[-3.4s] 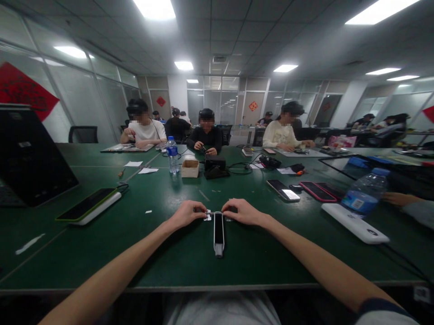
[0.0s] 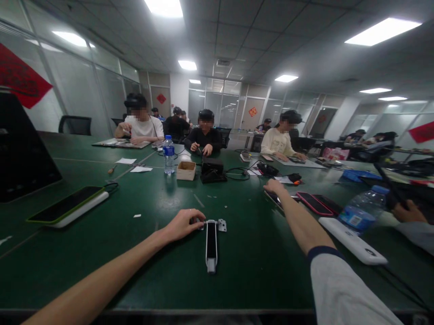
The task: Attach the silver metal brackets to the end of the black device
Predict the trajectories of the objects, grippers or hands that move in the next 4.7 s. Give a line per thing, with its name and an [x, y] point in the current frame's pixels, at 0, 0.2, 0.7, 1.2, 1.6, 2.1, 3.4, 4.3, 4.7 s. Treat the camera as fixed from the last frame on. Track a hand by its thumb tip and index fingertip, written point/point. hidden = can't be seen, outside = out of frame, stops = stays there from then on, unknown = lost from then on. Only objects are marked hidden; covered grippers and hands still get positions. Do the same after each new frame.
right hand: [263, 186]/[267, 188] [254, 190]/[257, 191] [224, 217]/[222, 216] [222, 228]/[221, 224] [223, 227]/[221, 224] [222, 223]/[221, 223] [293, 194]/[288, 200] [287, 196]/[290, 195] [280, 208]/[287, 196]

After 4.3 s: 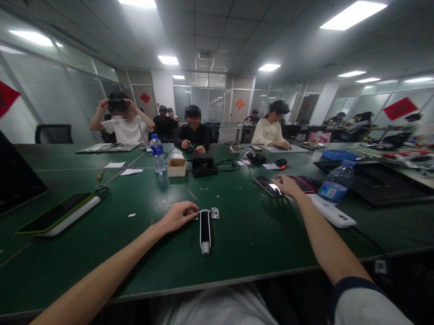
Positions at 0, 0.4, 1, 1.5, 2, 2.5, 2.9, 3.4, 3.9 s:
right hand: [273, 179]/[276, 178] [268, 192]/[274, 180] [266, 190]/[274, 179] [260, 184]/[266, 176] [219, 197]/[216, 194] [215, 215]/[214, 211] [214, 212]/[213, 209] [214, 213]/[213, 212] [217, 197]/[215, 193]

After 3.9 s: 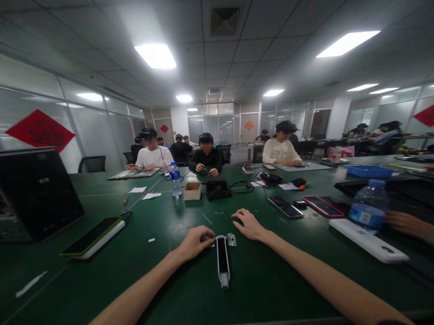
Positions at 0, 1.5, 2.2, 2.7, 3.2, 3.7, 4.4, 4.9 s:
right hand: [234, 224]/[231, 219] [233, 236]/[232, 236] [232, 243]/[231, 241] stops

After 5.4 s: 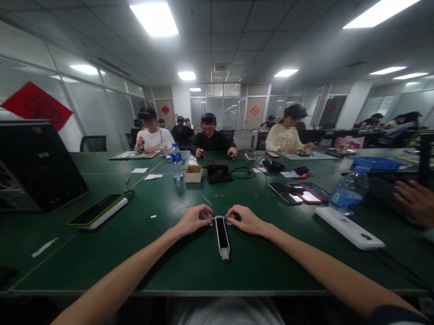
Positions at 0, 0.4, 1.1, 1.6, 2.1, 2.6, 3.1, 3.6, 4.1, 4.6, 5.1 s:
black device with white casing: [222, 237] [222, 237] [223, 236] [222, 238] [223, 239] [234, 211] [253, 188] [255, 190] hidden hidden hidden
silver metal bracket: [211, 221] [211, 222] [211, 222] [211, 222] [208, 223] [221, 199] [244, 183] stops
left hand: [211, 222]/[213, 214] [211, 223]/[213, 214] [210, 223]/[213, 212] [212, 222]/[213, 214] [211, 214]/[212, 212] [208, 210]/[210, 210] [210, 214]/[211, 213] [210, 215]/[212, 214] stops
right hand: [229, 220]/[228, 218] [229, 220]/[228, 219] [229, 220]/[228, 218] [229, 219]/[227, 216] [210, 229]/[216, 217] [227, 203]/[230, 197] [248, 183]/[254, 178] [247, 185]/[246, 180] stops

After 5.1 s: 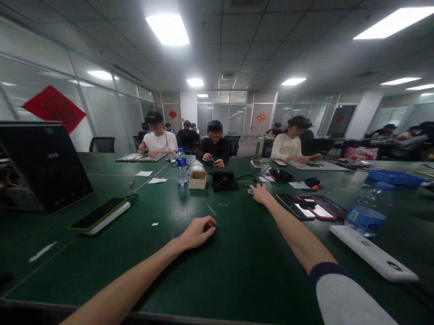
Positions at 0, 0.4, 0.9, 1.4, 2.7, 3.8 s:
right hand: [254, 194]/[250, 188] [255, 194]/[250, 187] [254, 194]/[250, 189] [254, 193]/[252, 184] [255, 191]/[265, 189] [255, 193]/[267, 188]

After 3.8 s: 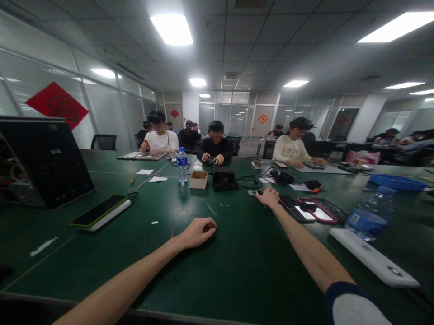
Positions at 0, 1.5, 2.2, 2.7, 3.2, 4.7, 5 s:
black device with white casing: [265, 200] [261, 195] [260, 194] [261, 193] [264, 194] [253, 205] [233, 231]
left hand: [215, 230]/[217, 229] [215, 230]/[217, 231] [214, 230]/[216, 231] [215, 230]/[217, 231] [215, 231]/[217, 231] [214, 228]/[216, 227] [213, 222]/[214, 218]
right hand: [256, 193]/[268, 189] [258, 194]/[261, 191] [258, 194]/[260, 190] [259, 194]/[262, 190] [261, 188]/[264, 191] [245, 200]/[252, 201] [225, 229]/[228, 227]

